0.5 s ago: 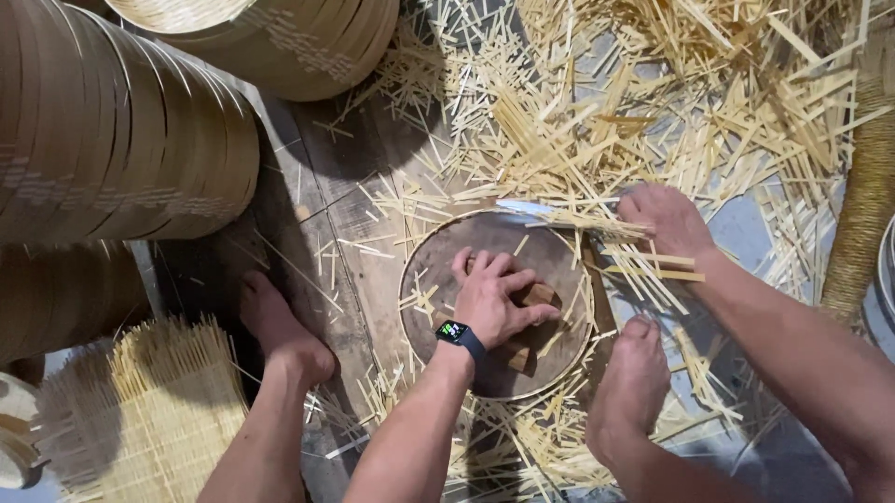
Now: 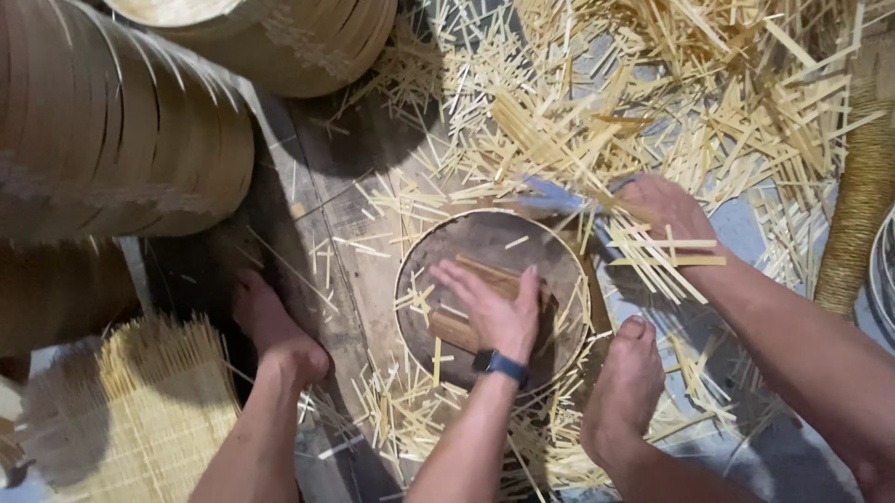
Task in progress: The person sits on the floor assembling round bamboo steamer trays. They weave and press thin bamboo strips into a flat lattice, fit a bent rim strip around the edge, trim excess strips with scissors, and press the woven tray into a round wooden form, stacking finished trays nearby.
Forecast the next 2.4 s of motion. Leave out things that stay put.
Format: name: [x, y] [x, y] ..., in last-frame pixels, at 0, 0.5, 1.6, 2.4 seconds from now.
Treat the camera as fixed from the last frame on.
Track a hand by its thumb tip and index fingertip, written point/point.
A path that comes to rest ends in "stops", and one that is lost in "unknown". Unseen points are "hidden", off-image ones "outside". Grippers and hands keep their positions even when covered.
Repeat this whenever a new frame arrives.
metal scissors: [576, 200] [554, 211] hidden [635, 163]
bunch of woven bamboo offcuts: [629, 235] [599, 233] [604, 59] hidden
left hand: [534, 267]/[438, 261] [536, 297]/[463, 243] [542, 329]/[507, 250] [538, 318]/[533, 264]
right hand: [620, 218]/[627, 205] [616, 221]/[607, 207] [626, 108]/[630, 113] [637, 207]/[640, 190]

